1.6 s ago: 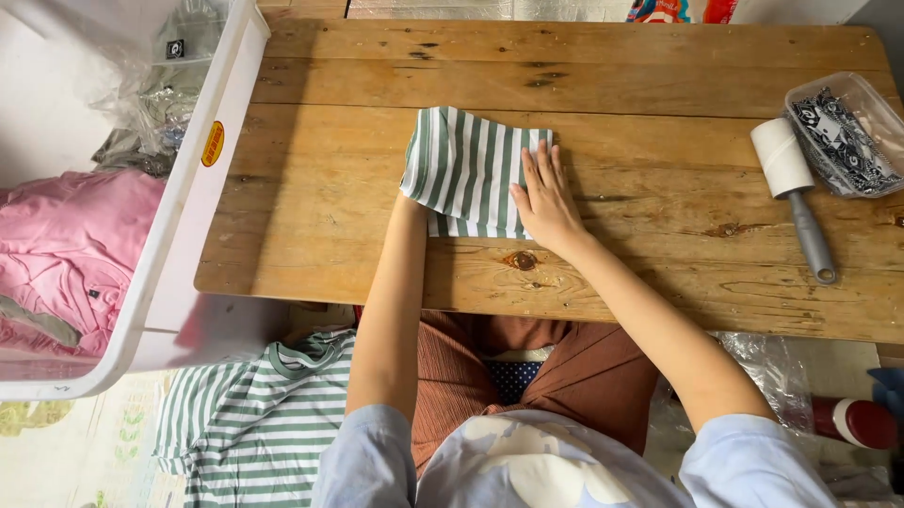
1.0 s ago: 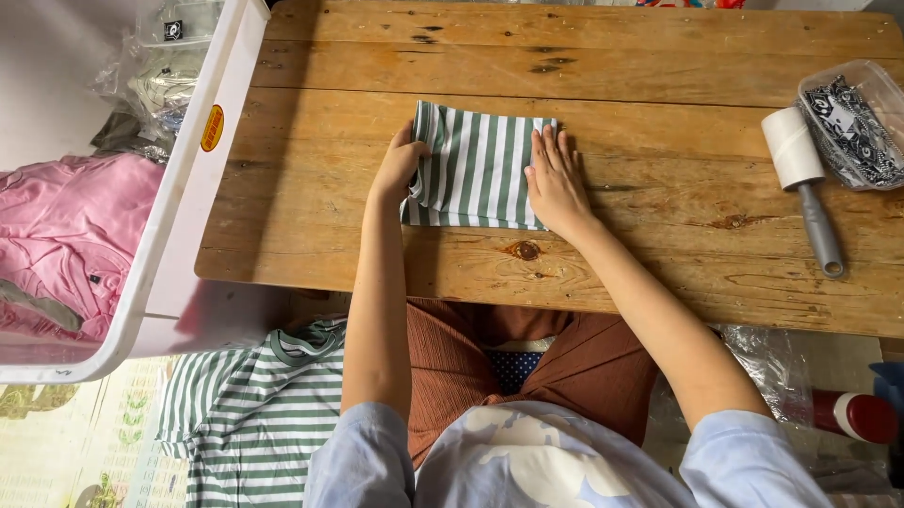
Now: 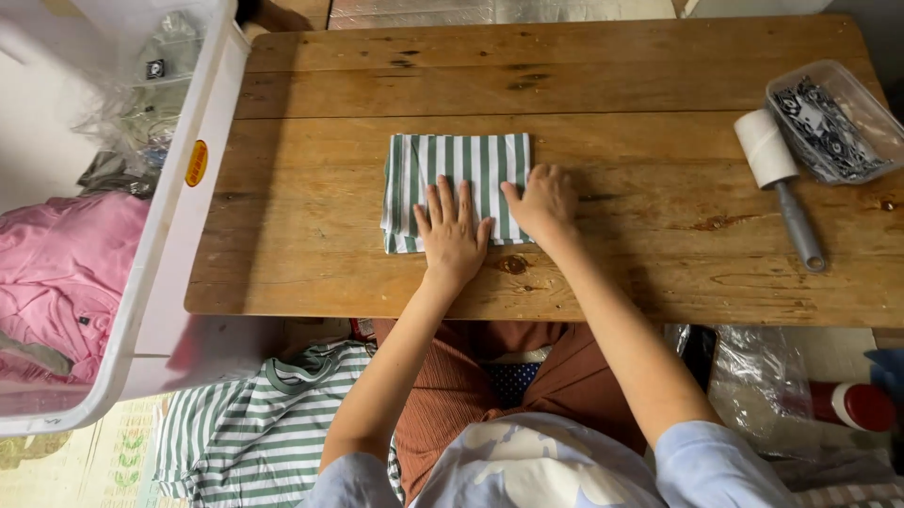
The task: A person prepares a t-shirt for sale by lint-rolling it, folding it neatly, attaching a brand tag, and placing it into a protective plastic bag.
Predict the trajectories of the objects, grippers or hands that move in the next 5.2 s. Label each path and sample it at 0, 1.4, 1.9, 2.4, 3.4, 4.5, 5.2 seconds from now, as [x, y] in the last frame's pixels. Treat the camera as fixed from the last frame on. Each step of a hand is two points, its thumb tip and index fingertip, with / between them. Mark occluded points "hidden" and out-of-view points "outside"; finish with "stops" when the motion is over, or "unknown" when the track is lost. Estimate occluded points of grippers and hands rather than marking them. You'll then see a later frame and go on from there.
green and white striped t-shirt: [456, 192] [543, 179] [533, 196] stops
thin tag string: hidden hidden hidden hidden [869, 33] hidden [532, 134]
left hand: [492, 219]/[463, 182] [462, 80]/[469, 76] [569, 194]/[545, 146] [568, 194]/[542, 147] [564, 191]/[536, 146] [562, 188]/[537, 144] [525, 143]/[523, 143]
right hand: [505, 186]/[533, 183] [531, 244]/[509, 216] [834, 95]/[817, 83] [799, 106]/[792, 107] outside [718, 27]/[715, 11] [540, 135]/[532, 129]

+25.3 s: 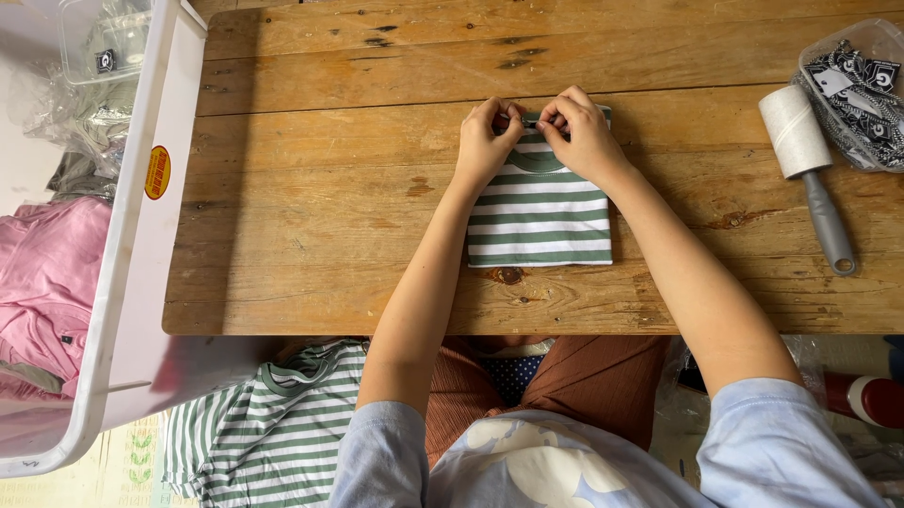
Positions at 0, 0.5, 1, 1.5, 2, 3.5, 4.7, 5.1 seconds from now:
thin tag string: [530, 124] [525, 125] [520, 130] [518, 130] [519, 126] [520, 128] [510, 115] [524, 122]
black and white brand tag: [832, 80] [832, 80] [832, 80] [826, 87] [743, 44] [516, 146] [533, 127] [529, 138]
right hand: [543, 127]/[545, 123] [541, 129]/[544, 126] [708, 40]/[700, 27] [821, 97]/[815, 80] [749, 43]/[756, 19] [526, 124]/[523, 125] [583, 145]/[574, 143] [574, 141]/[570, 128]

